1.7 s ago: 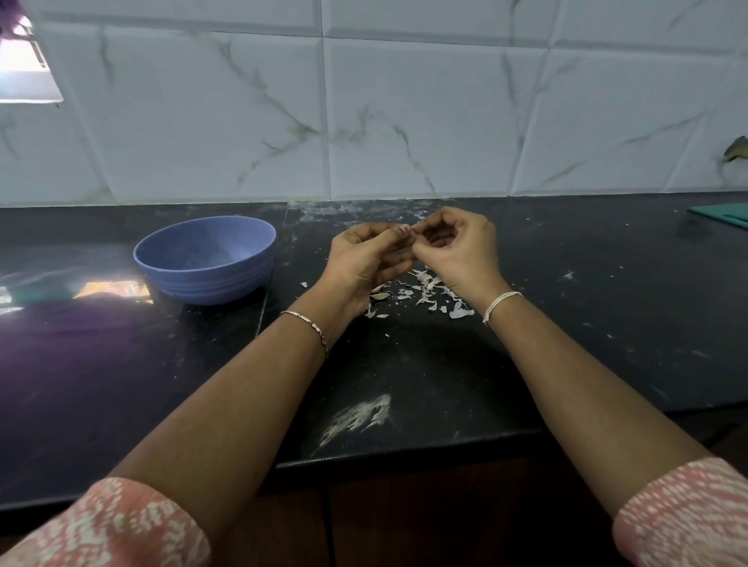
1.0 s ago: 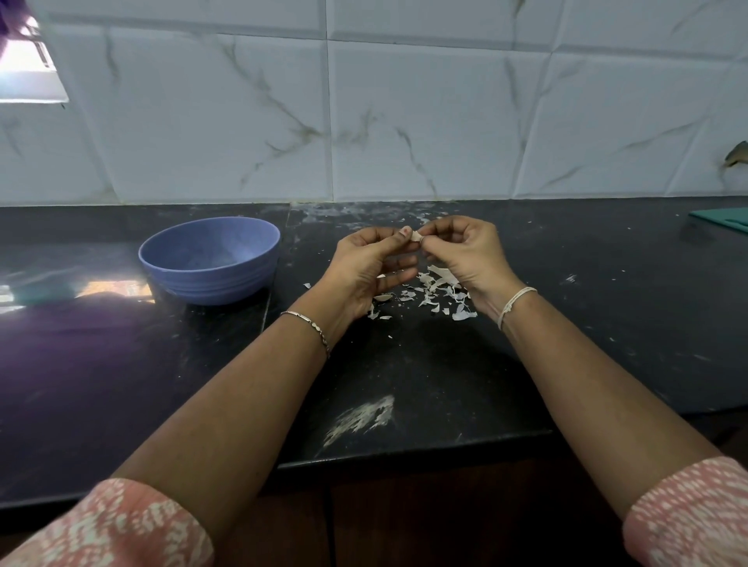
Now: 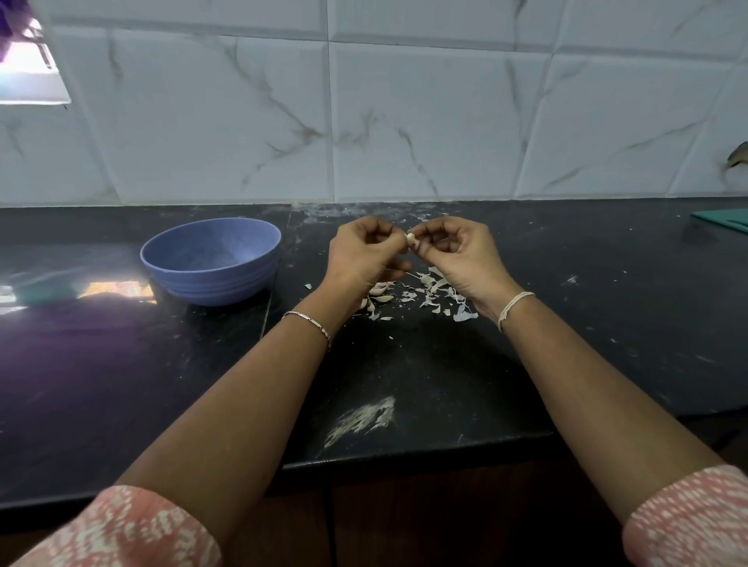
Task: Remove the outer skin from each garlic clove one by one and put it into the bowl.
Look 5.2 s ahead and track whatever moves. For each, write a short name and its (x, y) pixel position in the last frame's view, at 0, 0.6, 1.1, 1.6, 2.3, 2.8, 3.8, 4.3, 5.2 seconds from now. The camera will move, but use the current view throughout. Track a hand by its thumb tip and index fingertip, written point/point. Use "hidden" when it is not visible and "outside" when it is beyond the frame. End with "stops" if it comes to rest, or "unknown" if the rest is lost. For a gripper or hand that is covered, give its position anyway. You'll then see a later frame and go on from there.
small pale garlic clove: (411, 238) (416, 232) (413, 240) (411, 250) (411, 254) (408, 253) (410, 257) (413, 249) (409, 248)
left hand: (404, 240)/(403, 239) (394, 242)/(400, 252) (409, 241)/(410, 237) (407, 252)/(409, 244) (410, 254)/(413, 247) (409, 260)/(410, 249) (409, 260)/(411, 254) (409, 252)/(417, 244) (411, 256)/(409, 244)
right hand: (410, 246)/(412, 238) (418, 238)/(417, 229) (414, 248)/(415, 238) (414, 257)/(421, 254) (410, 257)/(415, 258) (412, 258)/(414, 259) (413, 258)/(413, 258) (428, 255)/(425, 251) (413, 250)/(413, 240)

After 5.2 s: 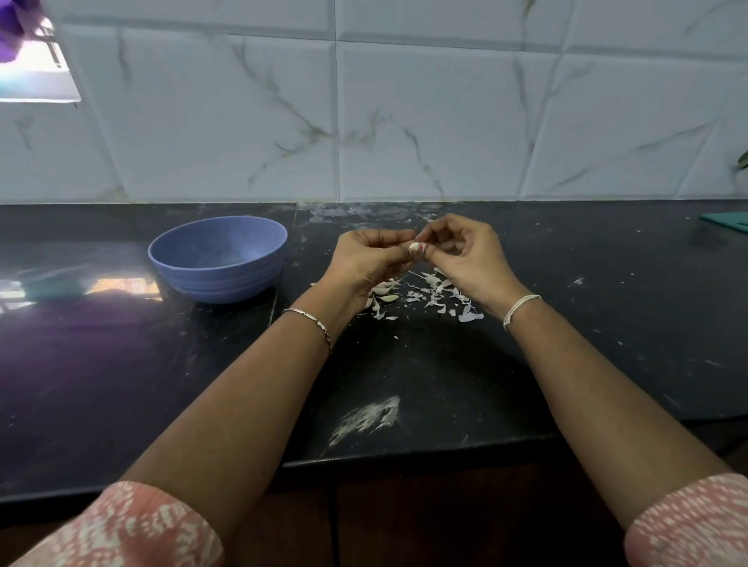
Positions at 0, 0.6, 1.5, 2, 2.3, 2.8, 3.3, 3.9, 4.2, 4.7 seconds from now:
small pale garlic clove: (415, 248) (419, 247) (420, 248) (415, 241) (416, 244) (409, 244) (412, 247) (400, 231) (412, 232) (420, 237)
left hand: (417, 256)/(415, 243) (420, 251)/(419, 248) (417, 252)/(418, 251) (410, 244)/(412, 241) (412, 246)/(412, 244) (408, 245)/(407, 249) (413, 240)/(415, 248) (397, 226)/(396, 227) (411, 241)/(408, 235) (420, 246)/(421, 240)
right hand: (419, 250)/(419, 240) (420, 250)/(424, 250) (422, 249)/(424, 250) (416, 251)/(417, 237) (419, 245)/(414, 239) (420, 251)/(415, 246) (423, 246)/(418, 243) (423, 266)/(416, 264) (417, 240)/(425, 230) (423, 238)/(429, 231)

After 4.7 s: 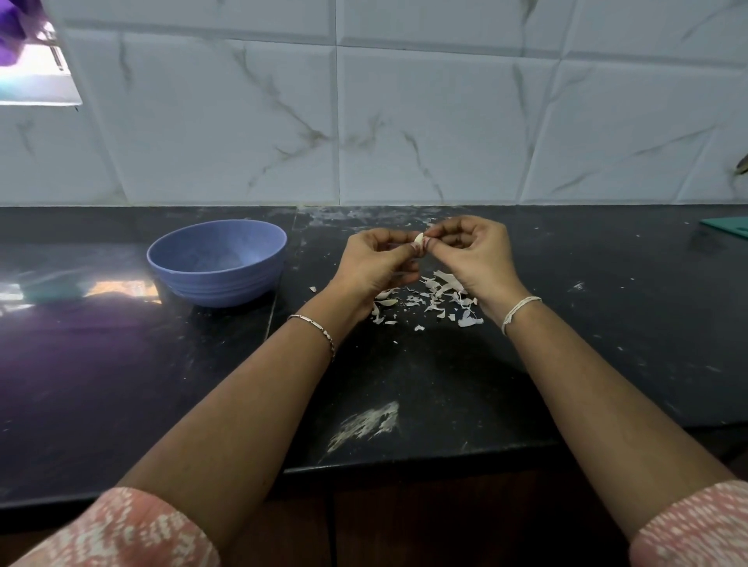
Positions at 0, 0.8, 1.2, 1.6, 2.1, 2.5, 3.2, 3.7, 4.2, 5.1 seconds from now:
right hand: (423, 242)/(428, 235) (424, 244)/(432, 236) (419, 246)/(424, 237) (420, 245)/(423, 239) (427, 242)/(432, 234) (424, 242)/(430, 234) (438, 244)/(432, 243) (417, 244)/(420, 250) (424, 247)/(422, 250) (419, 251)/(414, 236)

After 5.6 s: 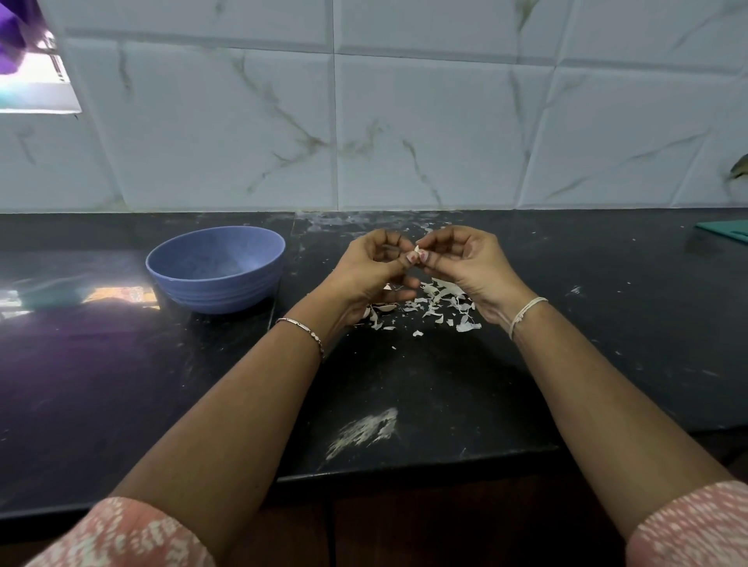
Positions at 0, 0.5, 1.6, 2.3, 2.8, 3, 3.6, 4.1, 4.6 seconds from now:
small pale garlic clove: (417, 251) (413, 253) (412, 252) (423, 241) (423, 244) (424, 246) (423, 248) (440, 236) (430, 239)
left hand: (418, 257)/(413, 250) (413, 253)/(413, 258) (406, 249)/(405, 252) (411, 241)/(412, 227) (414, 246)/(421, 234) (414, 247)/(419, 240) (414, 247)/(412, 240) (417, 249)/(411, 245) (424, 229)/(416, 251)
right hand: (417, 259)/(421, 248) (415, 261)/(417, 249) (411, 260)/(412, 248) (424, 249)/(420, 232) (425, 249)/(424, 238) (425, 251)/(423, 240) (422, 258)/(417, 238) (441, 237)/(441, 223) (431, 242)/(432, 228)

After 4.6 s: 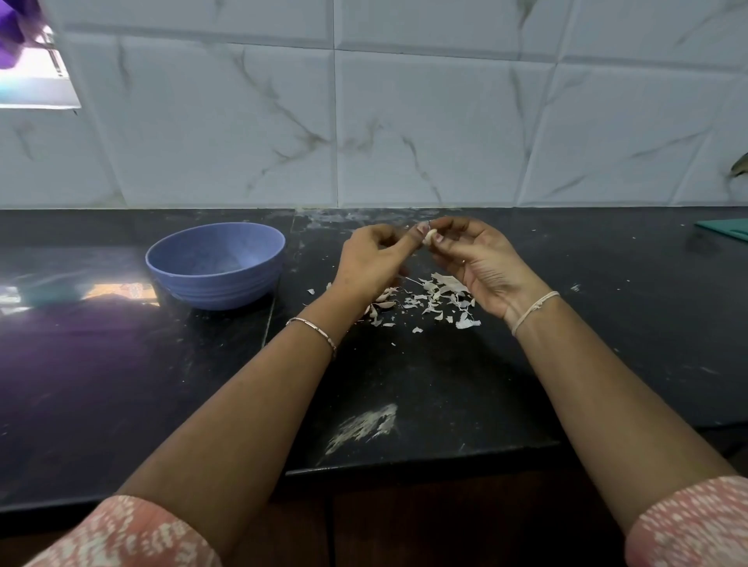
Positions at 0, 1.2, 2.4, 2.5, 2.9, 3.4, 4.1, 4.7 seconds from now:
small pale garlic clove: (430, 236) (431, 238) (386, 235) (349, 233) (236, 237) hidden hidden hidden
left hand: (423, 226)/(416, 248) (400, 243)/(416, 239) (389, 238)/(378, 243) (352, 234)/(336, 241) (230, 231)/(219, 231) (275, 272)/(251, 273) (333, 263)/(333, 252) (339, 286)/(336, 276)
right hand: (431, 239)/(432, 225) (430, 245)/(433, 231) (410, 236)/(414, 228) (399, 246)/(396, 242) (341, 277)/(333, 279) (328, 312)/(326, 304) (350, 297)/(348, 291) (377, 270)/(355, 268)

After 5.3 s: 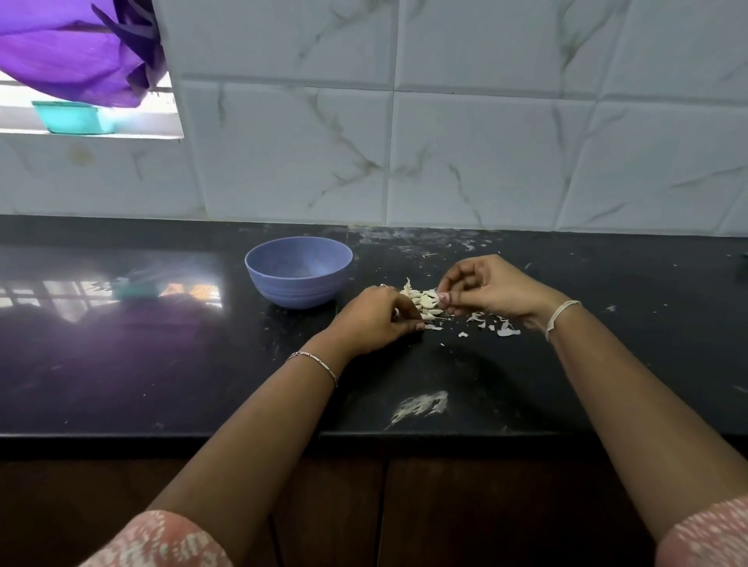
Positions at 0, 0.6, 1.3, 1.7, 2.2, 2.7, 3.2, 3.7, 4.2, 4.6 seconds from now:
left hand: (424, 326)/(417, 321) (405, 298)/(408, 287) (459, 287)/(456, 262) (464, 268)/(466, 263) (467, 271)/(464, 268) (466, 272)/(467, 269) (465, 269)/(470, 264) (468, 271)/(473, 265) (467, 264)/(471, 260) (468, 263)/(465, 261)
right hand: (441, 301)/(439, 295) (437, 332)/(436, 334) (455, 267)/(461, 278) (477, 256)/(479, 265) (470, 264)/(472, 272) (470, 266)/(468, 270) (468, 265)/(469, 267) (472, 268)/(469, 279) (471, 256)/(472, 253) (468, 261)/(469, 257)

